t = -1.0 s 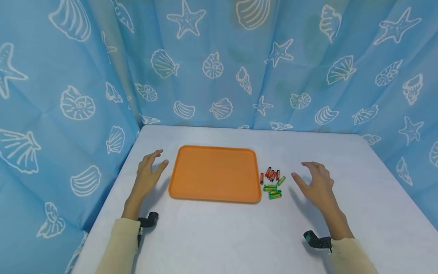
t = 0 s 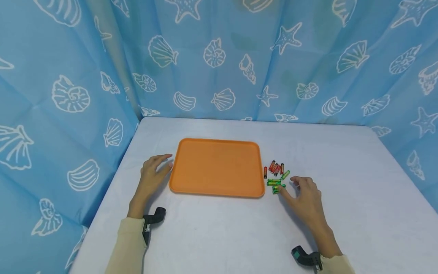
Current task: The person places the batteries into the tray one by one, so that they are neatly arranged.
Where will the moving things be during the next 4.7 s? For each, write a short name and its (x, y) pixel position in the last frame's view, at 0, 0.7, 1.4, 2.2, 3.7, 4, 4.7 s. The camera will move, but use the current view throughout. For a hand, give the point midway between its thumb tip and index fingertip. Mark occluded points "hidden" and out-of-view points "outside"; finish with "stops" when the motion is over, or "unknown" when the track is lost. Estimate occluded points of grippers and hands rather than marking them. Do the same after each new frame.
green battery: (276, 192) (276, 192) (282, 191) (277, 191) (231, 172) (223, 171) (206, 169)
right hand: (286, 182) (282, 190) (282, 190) (277, 191) (233, 173) (225, 172) (208, 169)

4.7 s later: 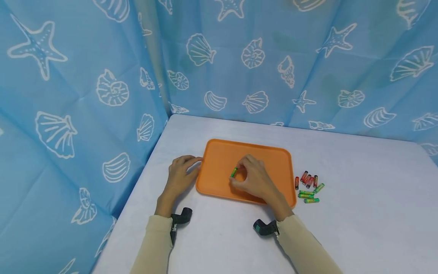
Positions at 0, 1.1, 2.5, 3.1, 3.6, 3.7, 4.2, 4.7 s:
green battery: (234, 173) (209, 165) (206, 168) stops
right hand: (236, 174) (213, 166) (224, 169) (263, 176) (291, 186) (296, 188) (315, 199) (315, 200)

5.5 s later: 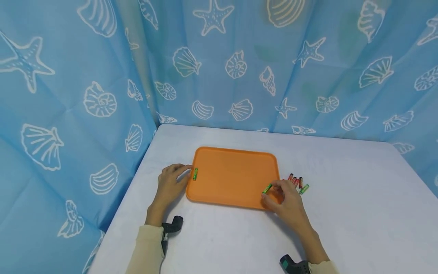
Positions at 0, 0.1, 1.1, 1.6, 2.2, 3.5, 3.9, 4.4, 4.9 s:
green battery: (268, 189) (260, 186) (214, 177) (203, 173) stops
right hand: (268, 189) (261, 187) (217, 178) (206, 173) (203, 173) (236, 179) (262, 185) (295, 192) (296, 196)

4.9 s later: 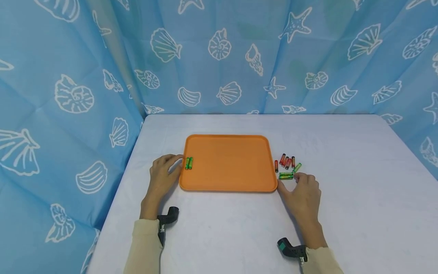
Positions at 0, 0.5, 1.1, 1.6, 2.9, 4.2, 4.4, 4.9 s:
green battery: (286, 177) (289, 179) (275, 174) (248, 171) (208, 166) (194, 162) stops
right hand: (288, 178) (290, 178) (276, 174) (249, 172) (210, 167) (197, 162) (197, 162) (208, 162)

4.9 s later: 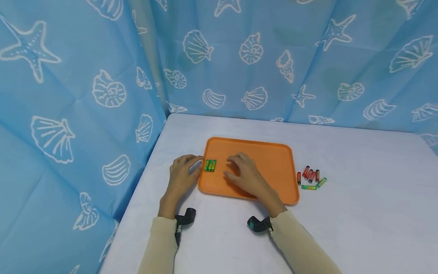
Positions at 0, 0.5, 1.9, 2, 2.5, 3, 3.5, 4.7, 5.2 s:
green battery: (309, 187) (309, 187) (309, 187) (309, 187) (311, 186) (314, 188) (314, 190) (267, 178) (259, 177)
right hand: (229, 166) (250, 176) (312, 187) (312, 187) (312, 187) (314, 187) (313, 188) (268, 180) (260, 178)

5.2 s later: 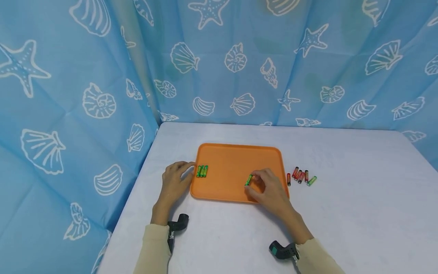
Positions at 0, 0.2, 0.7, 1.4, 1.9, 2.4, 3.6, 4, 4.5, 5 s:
green battery: (249, 180) (244, 179) (224, 174) (213, 171) stops
right hand: (250, 181) (246, 179) (227, 174) (216, 171) (213, 170) (215, 169) (266, 182) (285, 182) (303, 180) (312, 180)

